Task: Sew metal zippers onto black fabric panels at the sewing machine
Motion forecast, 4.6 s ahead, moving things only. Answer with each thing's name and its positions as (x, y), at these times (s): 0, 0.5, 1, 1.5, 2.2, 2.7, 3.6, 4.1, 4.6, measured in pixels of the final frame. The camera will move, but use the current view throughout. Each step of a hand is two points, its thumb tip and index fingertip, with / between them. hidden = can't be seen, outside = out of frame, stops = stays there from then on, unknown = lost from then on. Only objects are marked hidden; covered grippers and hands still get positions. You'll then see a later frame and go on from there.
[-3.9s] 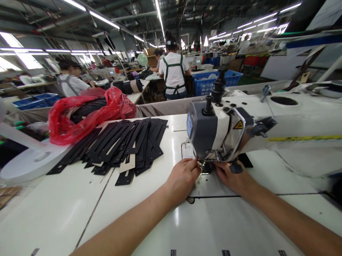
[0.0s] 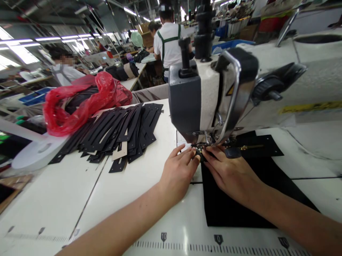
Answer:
black fabric panel with gold metal zipper: (248, 169) (242, 165) (244, 166) (226, 196) (253, 200) (226, 211) (226, 191) (229, 192) (230, 196)
left hand: (197, 162)/(201, 159) (197, 156)/(199, 157) (196, 156)/(198, 157) (196, 172)/(199, 167) (217, 187)/(225, 180) unknown
right hand: (209, 161)/(202, 155) (206, 155)/(202, 151) (207, 155)/(206, 147) outside/(215, 212) (275, 180)/(261, 185) (265, 245)/(229, 229) (256, 246)/(221, 222) (188, 248)/(176, 229) unknown

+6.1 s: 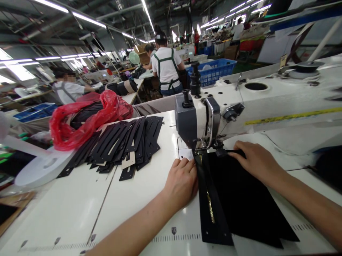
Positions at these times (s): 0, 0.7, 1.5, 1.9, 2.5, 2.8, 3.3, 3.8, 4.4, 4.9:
black fabric panel with gold metal zipper: (232, 198) (226, 196) (230, 202) (229, 200) (228, 188) (228, 179) (225, 175) (226, 171) (224, 173) (227, 175)
left hand: (197, 176)/(197, 176) (194, 171)/(201, 163) (196, 174)/(201, 166) (196, 172)/(202, 167) (199, 166)/(202, 163) (197, 176)/(203, 171) (199, 173)/(203, 169) (197, 174)/(204, 167) (196, 172)/(203, 169) (197, 181)/(206, 174)
right hand: (232, 151)/(237, 153) (209, 167)/(202, 156) (206, 168)/(202, 156) (206, 167)/(201, 156) (207, 160)/(200, 154) (214, 191)/(205, 175) (218, 191)/(206, 176) (212, 186)/(205, 171) (207, 177)/(206, 171) (211, 176)/(207, 176)

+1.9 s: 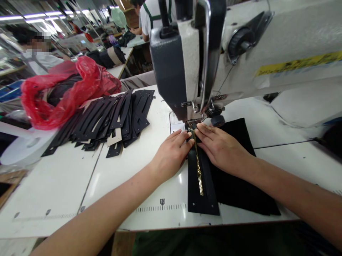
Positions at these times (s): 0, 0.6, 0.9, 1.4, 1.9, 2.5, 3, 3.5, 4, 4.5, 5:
black fabric panel with gold metal zipper: (222, 174) (222, 162) (223, 153) (220, 149) (222, 146) (219, 148) (222, 149) (224, 150) (223, 146) (225, 150) (225, 145)
left hand: (188, 148)/(196, 142) (192, 141)/(196, 138) (189, 152)/(196, 146) (191, 148)/(196, 145) (190, 150)/(198, 142) (188, 147)/(197, 144) (189, 157)/(200, 150) (193, 177)/(202, 168) (196, 169)/(200, 166) (197, 179)/(203, 169) (195, 172)/(200, 166)
right hand: (200, 143)/(195, 131) (202, 134)/(194, 129) (207, 165)/(197, 151) (210, 166)/(199, 151) (204, 161)/(198, 146) (200, 152)/(200, 146) (204, 151)/(200, 151) (215, 184)/(202, 174) (209, 170)/(201, 169) (208, 181)/(202, 169) (209, 163)/(199, 147)

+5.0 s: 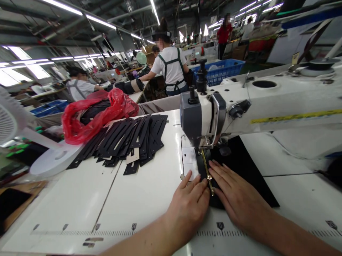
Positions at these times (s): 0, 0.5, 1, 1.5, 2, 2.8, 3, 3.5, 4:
black fabric panel with gold metal zipper: (232, 171) (228, 160) (225, 157) (224, 160) (222, 158) (226, 157) (227, 156) (225, 150) (223, 150)
left hand: (207, 196)/(211, 191) (205, 176)/(209, 174) (203, 167)/(206, 167) (205, 168)/(207, 164) (202, 169)/(206, 164) (201, 171)/(203, 171) (201, 170)/(202, 171) (200, 162)/(201, 163) (198, 166)/(203, 160)
right hand: (218, 187)/(209, 171) (214, 170)/(205, 157) (210, 156)/(211, 155) (208, 154)/(214, 156) (209, 150)/(213, 153) (215, 172)/(207, 166) (216, 172)/(207, 165) (213, 160)/(205, 158) (211, 160)/(203, 156)

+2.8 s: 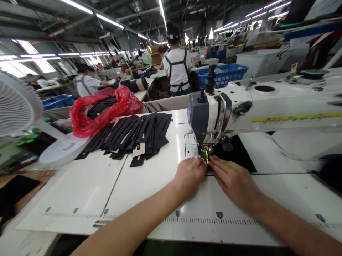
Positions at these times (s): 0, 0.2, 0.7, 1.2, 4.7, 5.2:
black fabric panel with gold metal zipper: (227, 154) (228, 154) (227, 149) (224, 148) (244, 170) (235, 167)
left hand: (204, 166)/(204, 167) (203, 165)/(204, 167) (202, 158)/(203, 160) (201, 162)/(205, 157) (241, 197)/(245, 180) (200, 161)/(204, 158)
right hand: (216, 168)/(208, 162) (217, 168)/(209, 161) (215, 157)/(207, 155) (213, 157)/(206, 153) unknown

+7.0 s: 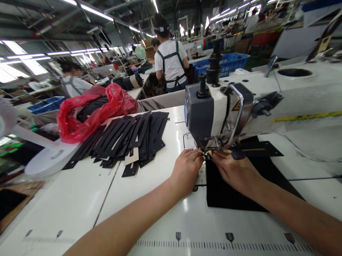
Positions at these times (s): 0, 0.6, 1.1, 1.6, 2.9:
black fabric panel with gold metal zipper: (243, 167) (246, 168) (247, 166) (276, 218) (207, 233)
left hand: (203, 159)/(206, 160) (204, 160)/(206, 160) (202, 162)/(206, 162) (216, 212)/(208, 193) outside
right hand: (217, 158)/(208, 156) (217, 159)/(209, 157) (213, 159)/(211, 150) (231, 224)/(233, 191) outside

